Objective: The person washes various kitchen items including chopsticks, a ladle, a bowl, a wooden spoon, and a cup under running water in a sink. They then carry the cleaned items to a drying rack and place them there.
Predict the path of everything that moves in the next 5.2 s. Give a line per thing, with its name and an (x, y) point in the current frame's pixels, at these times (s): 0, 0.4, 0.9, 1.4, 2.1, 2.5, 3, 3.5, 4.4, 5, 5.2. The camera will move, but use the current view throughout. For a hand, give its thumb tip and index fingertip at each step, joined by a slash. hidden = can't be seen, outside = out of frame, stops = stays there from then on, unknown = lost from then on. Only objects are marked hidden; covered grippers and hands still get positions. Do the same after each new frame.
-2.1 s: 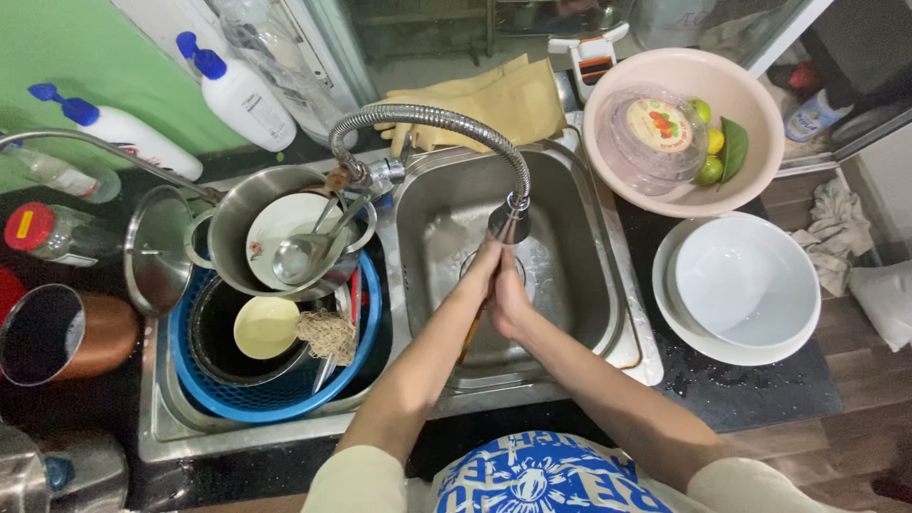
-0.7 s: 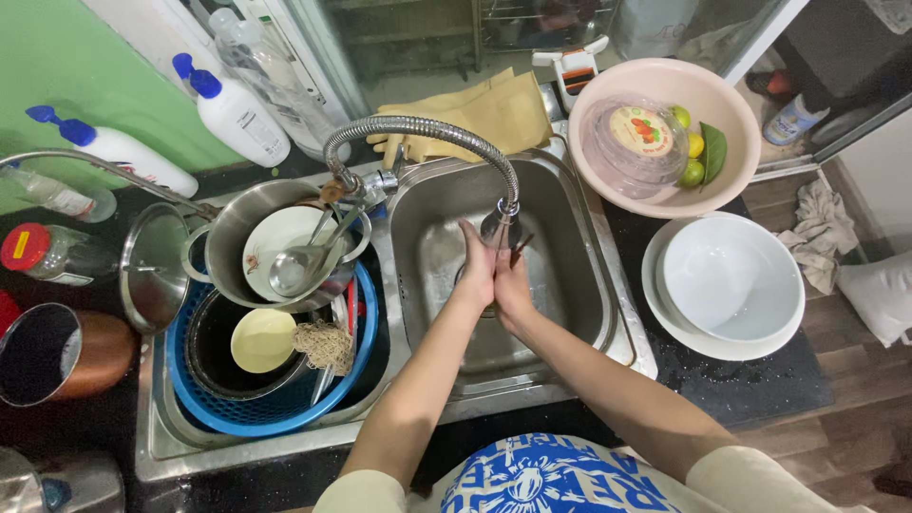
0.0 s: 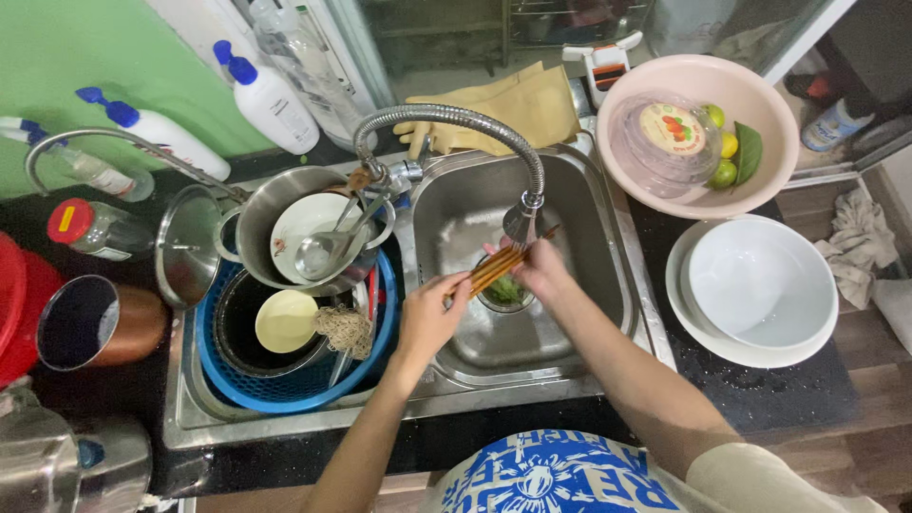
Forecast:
bunch of wooden chopsticks: (497, 265) (530, 274) (620, 220) (676, 201) (677, 195) (666, 197) stops
large steel ladle: (336, 242) (336, 242) (336, 242) (336, 242) (336, 242) (336, 242) (336, 242) (353, 220) (304, 204) (474, 276) (494, 271)
left hand: (469, 285)/(468, 274) (498, 298)/(491, 291) (598, 291)/(604, 248) (678, 215)/(682, 210) (662, 204)/(676, 197) (646, 254)/(660, 204) (387, 317)/(383, 297) (315, 256)/(307, 244) (284, 224)/(298, 186) (481, 277)/(481, 261) (488, 313)/(481, 264)
right hand: (523, 233)/(514, 229) (517, 261)/(509, 275) (631, 202)/(615, 215) (706, 175)/(645, 171) (708, 194)/(645, 209) (680, 238)/(660, 254) (527, 273)/(517, 269) (493, 252)/(486, 256) (514, 265)/(504, 274) (509, 267)/(501, 275) (529, 243)/(518, 240)

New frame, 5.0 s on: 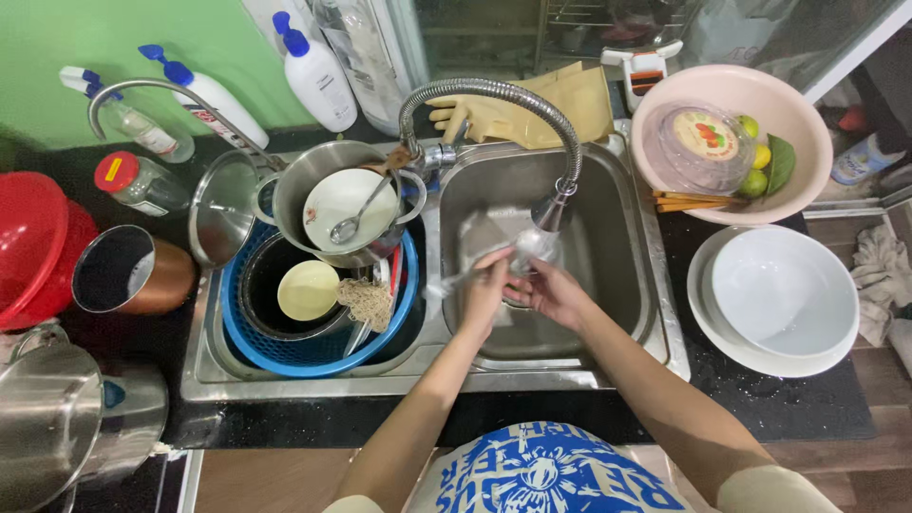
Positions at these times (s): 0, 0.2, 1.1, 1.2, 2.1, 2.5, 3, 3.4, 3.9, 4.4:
large steel ladle: (496, 265) (515, 263) (551, 291) (551, 279) (551, 259) (529, 250) (551, 258) (549, 252) (545, 252) (551, 264)
left hand: (506, 263)/(507, 248) (508, 299)/(507, 251) (534, 221)/(518, 209) (525, 201)/(524, 201) (527, 206)/(519, 204) (507, 191)/(506, 177) (551, 205)/(546, 201) (538, 201)/(536, 190) (512, 198)/(516, 180) (542, 254)/(505, 205)
right hand: (533, 258)/(523, 265) (553, 238)/(542, 235) (543, 254)/(541, 253) (543, 267)/(540, 268) (533, 236)/(539, 254) (541, 267)/(538, 279) (542, 238)/(541, 252) (550, 249)/(547, 261) (568, 273)/(561, 283) (573, 277)/(569, 287)

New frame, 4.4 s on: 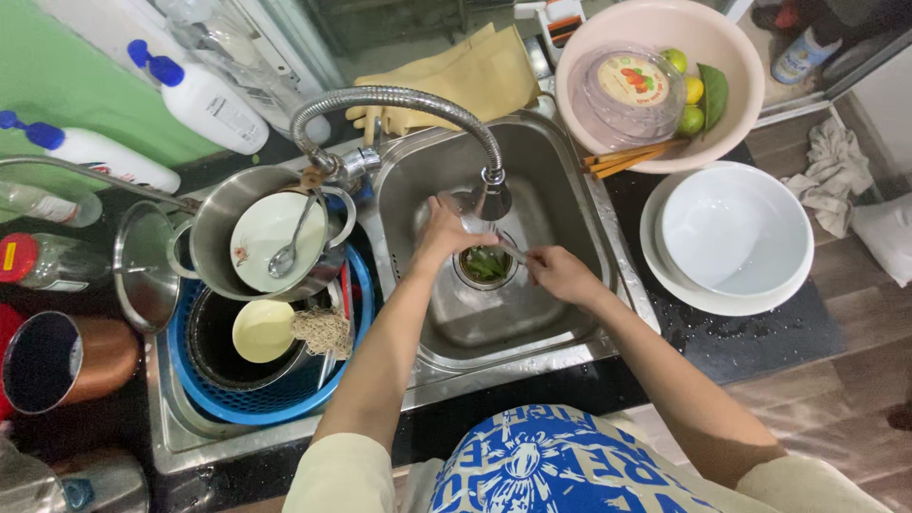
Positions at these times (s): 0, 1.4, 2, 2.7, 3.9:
large steel ladle: (506, 248) (502, 235) (510, 244) (488, 252) (809, 167)
left hand: (492, 242)/(445, 198) (469, 197)/(475, 188) (523, 223)/(515, 198) (465, 195)/(461, 202) (459, 268)/(470, 261)
right hand: (527, 263)/(525, 273) (515, 249)/(516, 256) (503, 218)/(493, 237) (492, 285)/(493, 286) (828, 191)/(827, 178)

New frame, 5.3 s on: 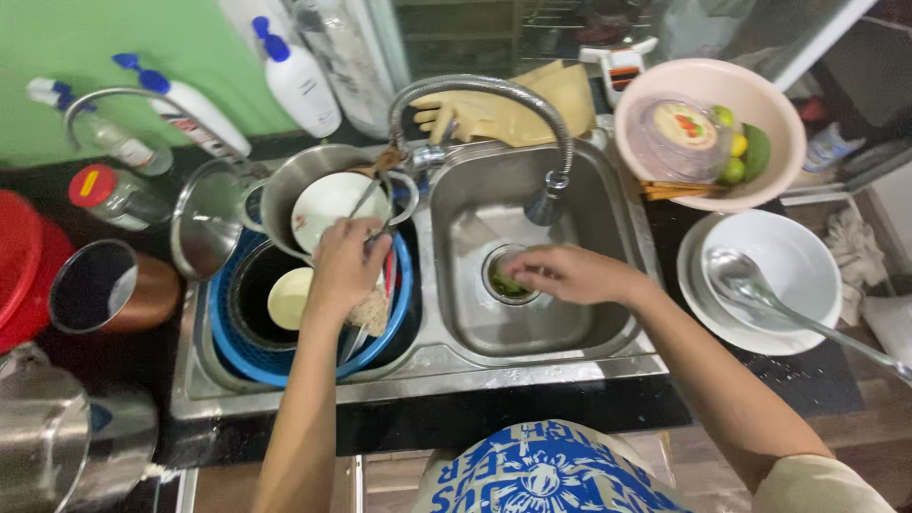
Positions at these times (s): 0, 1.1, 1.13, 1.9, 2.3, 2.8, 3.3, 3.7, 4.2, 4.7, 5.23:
small steel spoon: (362, 202) (359, 168) (360, 168) (534, 240) (524, 237) (527, 237) (528, 244) (531, 245) (533, 238) (531, 246) (606, 235)
left hand: (386, 243)/(377, 224) (344, 181)/(352, 181) (347, 182)/(356, 181) (529, 232)/(526, 221) (526, 226)/(519, 210) (532, 209)/(519, 215) (519, 216)/(523, 216) (525, 236)/(520, 234) (532, 226)/(523, 222) (510, 215)/(521, 211) (525, 275)/(519, 281)
right hand: (519, 282)/(502, 270) (503, 270)/(491, 272) (506, 270)/(494, 272) (546, 239)/(541, 250) (525, 238)/(522, 254) (537, 235)/(536, 255) (546, 253)/(546, 275) (538, 241)/(534, 254) (542, 233)/(540, 250) (542, 264)/(534, 268) (659, 236)/(655, 242)

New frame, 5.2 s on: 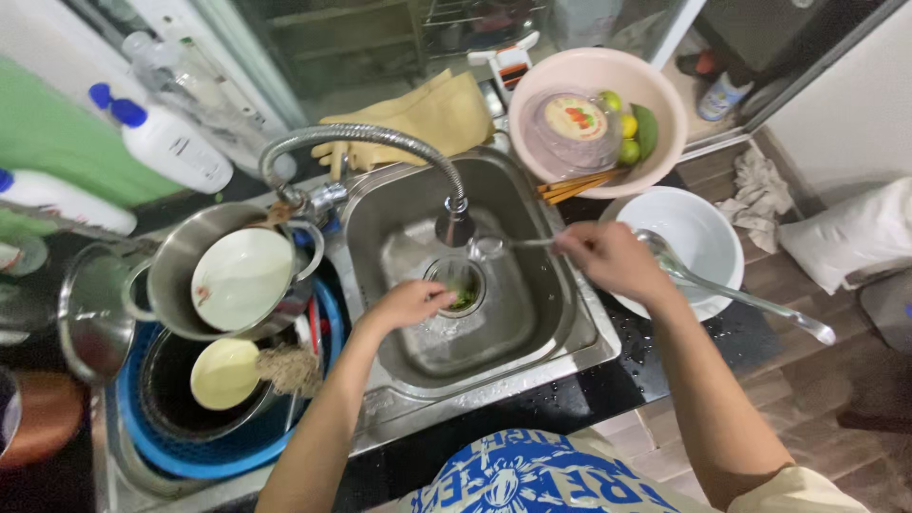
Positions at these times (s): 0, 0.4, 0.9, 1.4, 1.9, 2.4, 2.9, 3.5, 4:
small steel spoon: (519, 245) (633, 162) (723, 238) (687, 249) stops
small white bowl with flower print: (242, 278) (242, 278) (242, 278) (242, 278) (242, 278) (242, 278) (249, 277) (198, 277) (424, 302)
left hand: (452, 298)/(449, 303) (454, 316)/(453, 314) (463, 323)/(461, 320) (458, 329)/(456, 325) (420, 327)/(421, 315) (231, 269)/(206, 243) (222, 234)/(226, 235) (124, 269)/(132, 228) (375, 298)/(380, 283)
right hand: (560, 244)/(561, 248) (677, 196)/(658, 182) (759, 232)/(747, 244) (733, 260)/(760, 240) (526, 294)/(509, 280) (382, 325)/(376, 321) (388, 317)/(382, 313) (430, 297)/(423, 303) (469, 261)/(453, 279)

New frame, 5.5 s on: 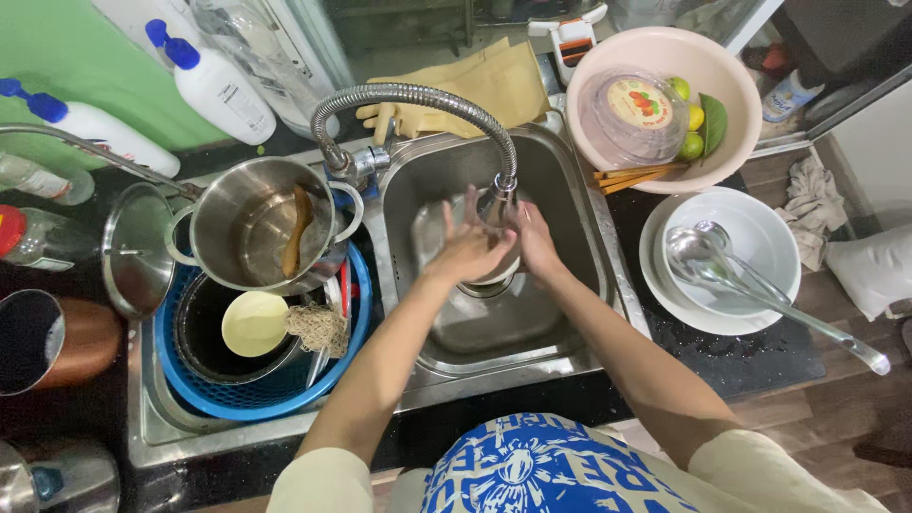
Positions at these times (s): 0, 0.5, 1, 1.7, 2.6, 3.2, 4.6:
small white bowl with flower print: (489, 254) (483, 231) (487, 230) (479, 229) (492, 237) (481, 252) (504, 259)
left hand: (513, 240)/(510, 216) (516, 240)/(520, 252) (510, 254)/(510, 261) (515, 243)/(516, 240) (500, 280)/(495, 267) (480, 222)/(479, 233) (504, 231)/(503, 236)
right hand: (521, 203)/(510, 201) (526, 197)/(519, 200) (521, 194)/(518, 193) (520, 193)/(507, 196) (531, 195)/(516, 205) (509, 212)/(491, 243) (515, 226)/(512, 226)

